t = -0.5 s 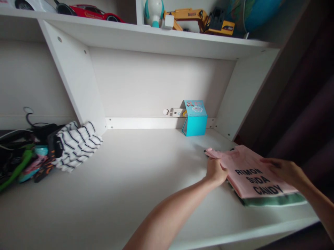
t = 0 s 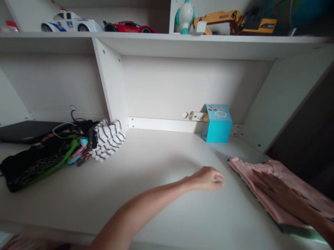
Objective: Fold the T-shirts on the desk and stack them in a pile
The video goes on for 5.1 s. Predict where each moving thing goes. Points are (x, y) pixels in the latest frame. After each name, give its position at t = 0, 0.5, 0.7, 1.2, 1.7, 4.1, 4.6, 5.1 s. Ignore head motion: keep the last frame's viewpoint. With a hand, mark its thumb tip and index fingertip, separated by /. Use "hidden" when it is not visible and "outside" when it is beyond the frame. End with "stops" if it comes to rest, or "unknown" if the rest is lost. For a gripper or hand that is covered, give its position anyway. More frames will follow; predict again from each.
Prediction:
white T-shirt with black stripes and pocket: (108, 139) (107, 144) (105, 142) (165, 143) (170, 180) (171, 175) (170, 175) (168, 172)
left hand: (222, 184)/(224, 178) (115, 127)/(119, 123) (116, 126)/(121, 124) (134, 99)/(129, 96) (137, 104)/(128, 103) (151, 154)/(151, 148) stops

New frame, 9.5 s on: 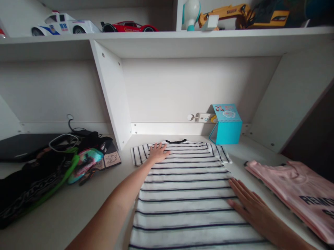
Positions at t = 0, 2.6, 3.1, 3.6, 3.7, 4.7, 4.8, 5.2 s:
white T-shirt with black stripes and pocket: (185, 186) (199, 188) (201, 189) (199, 188) (198, 188) (194, 190) (194, 189) (194, 187)

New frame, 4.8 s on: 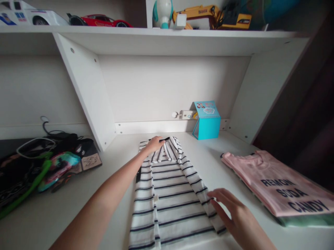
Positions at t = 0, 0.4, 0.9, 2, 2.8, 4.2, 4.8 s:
white T-shirt with black stripes and pocket: (170, 186) (172, 184) (175, 182) (172, 185) (171, 184) (165, 217) (171, 178)
left hand: (165, 141)/(163, 139) (180, 139)/(174, 140) (180, 136)/(177, 139) (177, 141)/(176, 139) (174, 146)/(175, 138) (112, 244)/(125, 244) (143, 160)/(143, 158)
right hand: (212, 205)/(206, 201) (215, 201)/(205, 195) (217, 205)/(208, 200) (213, 209)/(207, 199) (213, 227)/(207, 198) unknown

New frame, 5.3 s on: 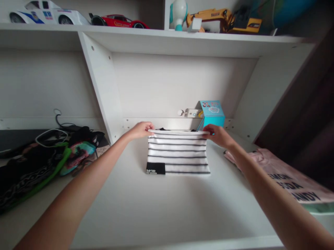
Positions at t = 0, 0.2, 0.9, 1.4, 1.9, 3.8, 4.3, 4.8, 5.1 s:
white T-shirt with black stripes and pocket: (178, 153) (186, 136) (188, 183) (174, 191) (170, 170) (282, 174) (281, 176) (268, 175) (268, 175)
left hand: (155, 136)/(154, 133) (155, 133)/(154, 130) (150, 188)/(155, 193) (168, 245)/(175, 239) (143, 163)/(140, 171) (253, 169)/(245, 156) (263, 185)/(248, 167) (225, 219)/(228, 209) (146, 175)/(150, 170)
right hand: (201, 135)/(202, 132) (220, 133)/(220, 127) (229, 213)/(224, 208) (197, 187)/(187, 181) (191, 196)/(189, 202) (313, 169)/(316, 171) unknown

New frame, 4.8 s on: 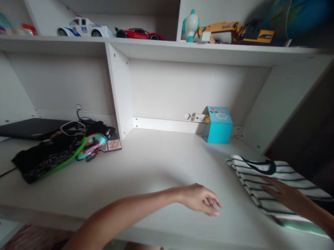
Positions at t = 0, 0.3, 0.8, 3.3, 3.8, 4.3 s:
dark grey T-shirt with CHINA print: (112, 144) (112, 144) hidden hidden (168, 167) (173, 132)
left hand: (218, 217)/(222, 210) (148, 167)/(152, 164) unknown
right hand: (263, 187)/(256, 188) (225, 183)/(220, 175) (178, 176)/(176, 170) unknown

